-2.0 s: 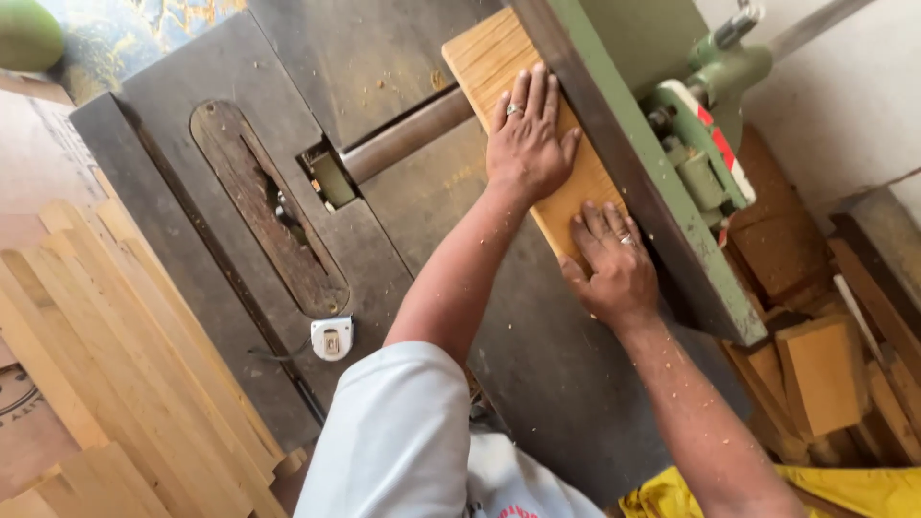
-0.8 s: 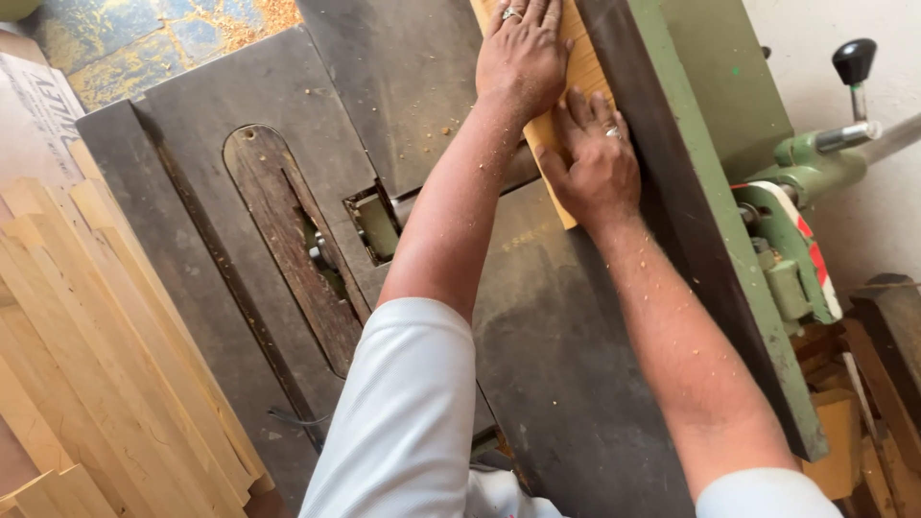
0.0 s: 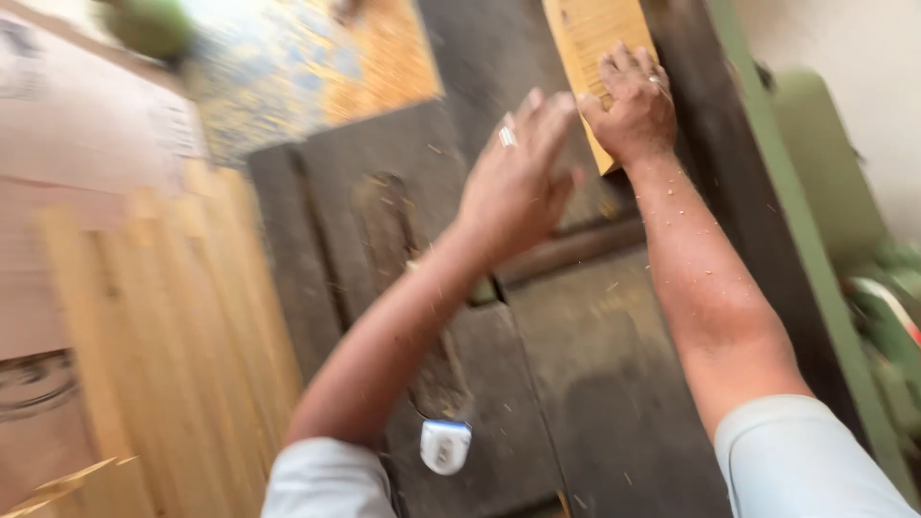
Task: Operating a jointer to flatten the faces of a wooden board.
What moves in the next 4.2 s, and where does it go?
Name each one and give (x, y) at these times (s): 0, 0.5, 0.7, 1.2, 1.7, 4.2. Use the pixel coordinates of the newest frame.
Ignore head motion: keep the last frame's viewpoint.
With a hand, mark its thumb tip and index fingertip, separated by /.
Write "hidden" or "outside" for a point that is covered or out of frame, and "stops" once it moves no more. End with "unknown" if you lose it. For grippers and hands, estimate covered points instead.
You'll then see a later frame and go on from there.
light wooden board: (602, 36) (642, 90) (737, 306) outside outside outside
left hand: (570, 175)/(562, 102) (480, 344)/(464, 287) (611, 419)/(594, 356) outside outside unknown
right hand: (585, 97)/(603, 56) (721, 170)/(639, 147) (829, 465)/(703, 403) outside outside (595, 55)/(607, 25)

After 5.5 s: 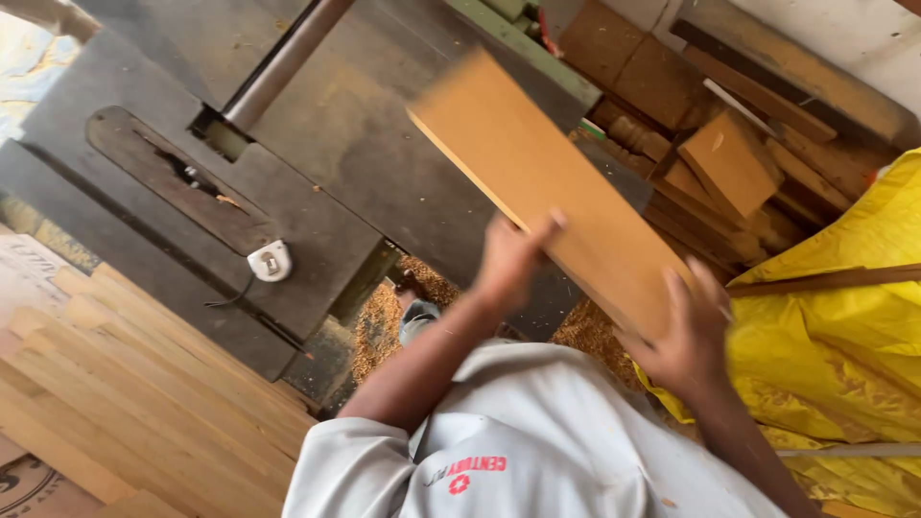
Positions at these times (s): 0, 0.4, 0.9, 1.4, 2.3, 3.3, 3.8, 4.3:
light wooden board: (554, 201) (660, 318) (467, 152) (367, 73) (292, 11) outside outside outside
left hand: (561, 215)/(555, 210) (663, 367)/(642, 360) (504, 143)/(454, 106) (391, 48)/(347, 21) outside outside outside unknown
right hand: (619, 331)/(667, 270) (709, 438)/(738, 393) (539, 244)/(539, 204) (425, 139)/(419, 110) (343, 66)/(341, 41) outside outside outside

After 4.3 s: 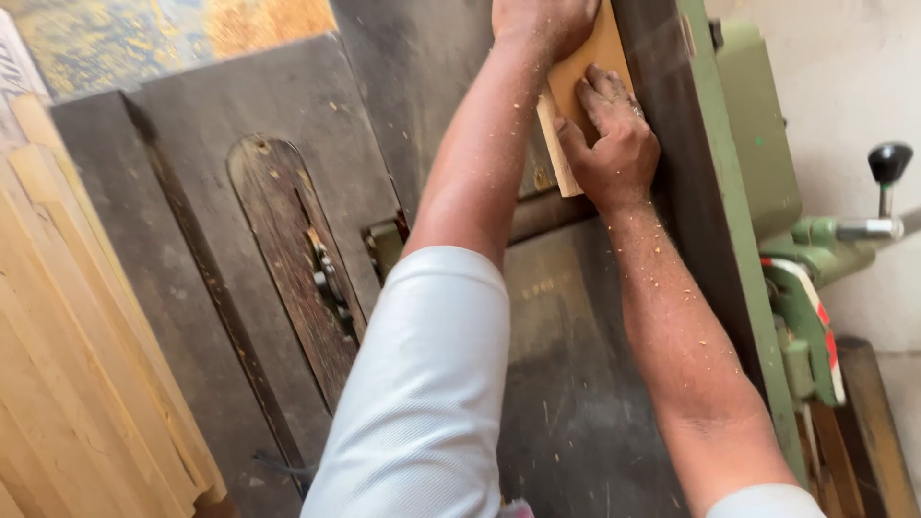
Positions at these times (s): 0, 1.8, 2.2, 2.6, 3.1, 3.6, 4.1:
light wooden board: (573, 58) hidden outside outside outside outside outside
right hand: (556, 119)/(581, 83) outside outside outside outside outside outside

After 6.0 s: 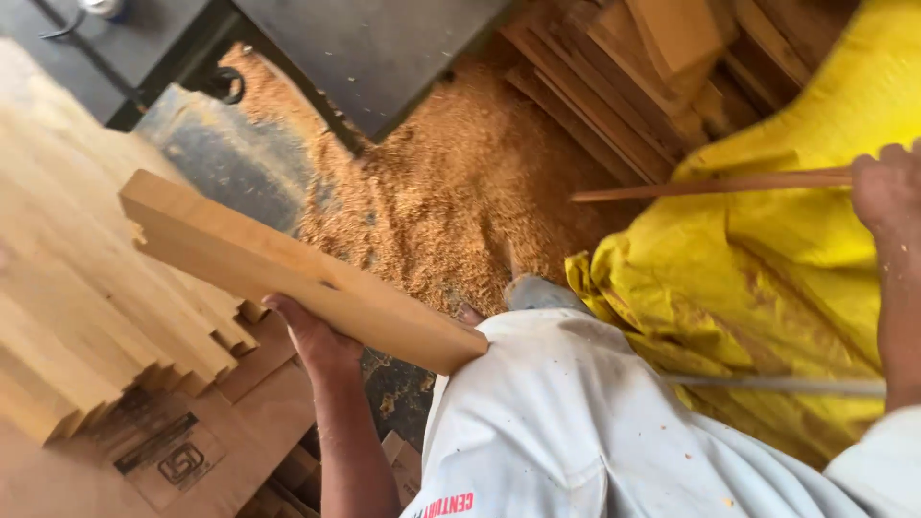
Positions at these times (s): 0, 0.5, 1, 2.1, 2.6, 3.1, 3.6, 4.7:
light wooden board: (299, 276) (322, 271) (270, 326) outside outside outside (439, 46) (530, 14)
long thin brown wooden stick: (748, 183) (682, 205) stops
left hand: (268, 306)/(293, 267) (287, 300)/(335, 259) (239, 375)/(277, 316) outside (10, 6)/outside outside (415, 38)/(427, 42) outside

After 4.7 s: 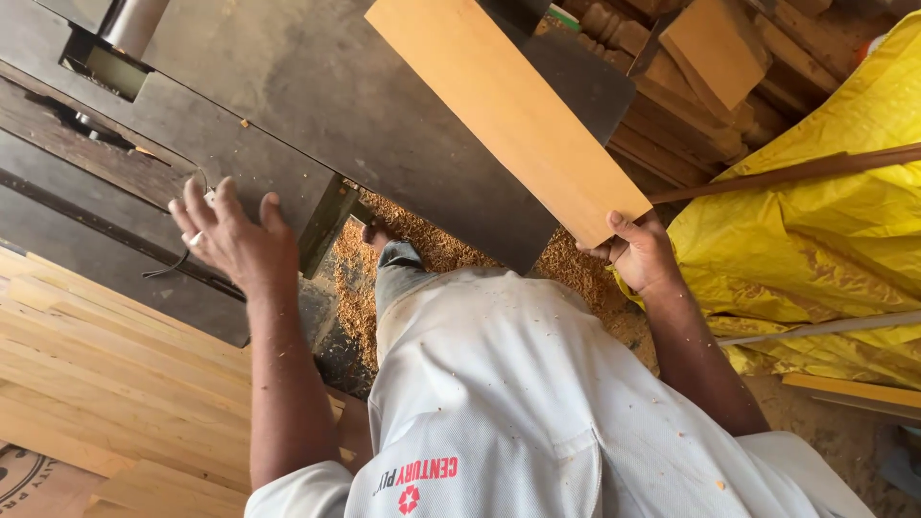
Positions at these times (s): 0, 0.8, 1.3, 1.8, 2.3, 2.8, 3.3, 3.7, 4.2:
light wooden board: (504, 104) (484, 139) (475, 154) (480, 158) (550, 139) (439, 67) (284, 2) outside outside
left hand: (272, 197)/(229, 182) (429, 196)/(415, 180) (447, 155)/(453, 150) (450, 165)/(452, 161) (571, 187)/(561, 147) (469, 51)/(415, 11) outside outside outside
right hand: (614, 213)/(606, 190) (585, 232)/(609, 192) (584, 247)/(586, 221) (577, 244)/(597, 216) (665, 214)/(678, 191) (529, 168)/(523, 127) (367, 70)/(351, 42) (281, 14)/outside outside

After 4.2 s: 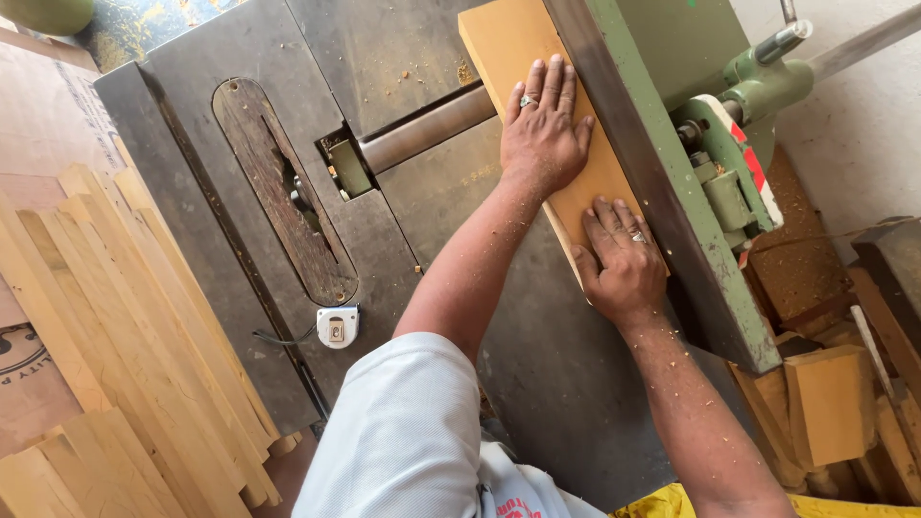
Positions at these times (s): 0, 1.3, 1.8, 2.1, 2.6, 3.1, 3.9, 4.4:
light wooden board: (558, 141) outside outside outside outside (376, 1) (364, 419) (355, 441)
white tape measure: (337, 327) (337, 327) (337, 327) (337, 327) (337, 327) (443, 371) (432, 429) (364, 464)
left hand: (587, 117)/(564, 63) outside unknown
right hand: (576, 244)/(589, 211) (523, 50)/(540, 19) (505, 0)/outside outside outside (463, 67)/(457, 34) (432, 487)/(424, 446) (406, 475)/(400, 457)

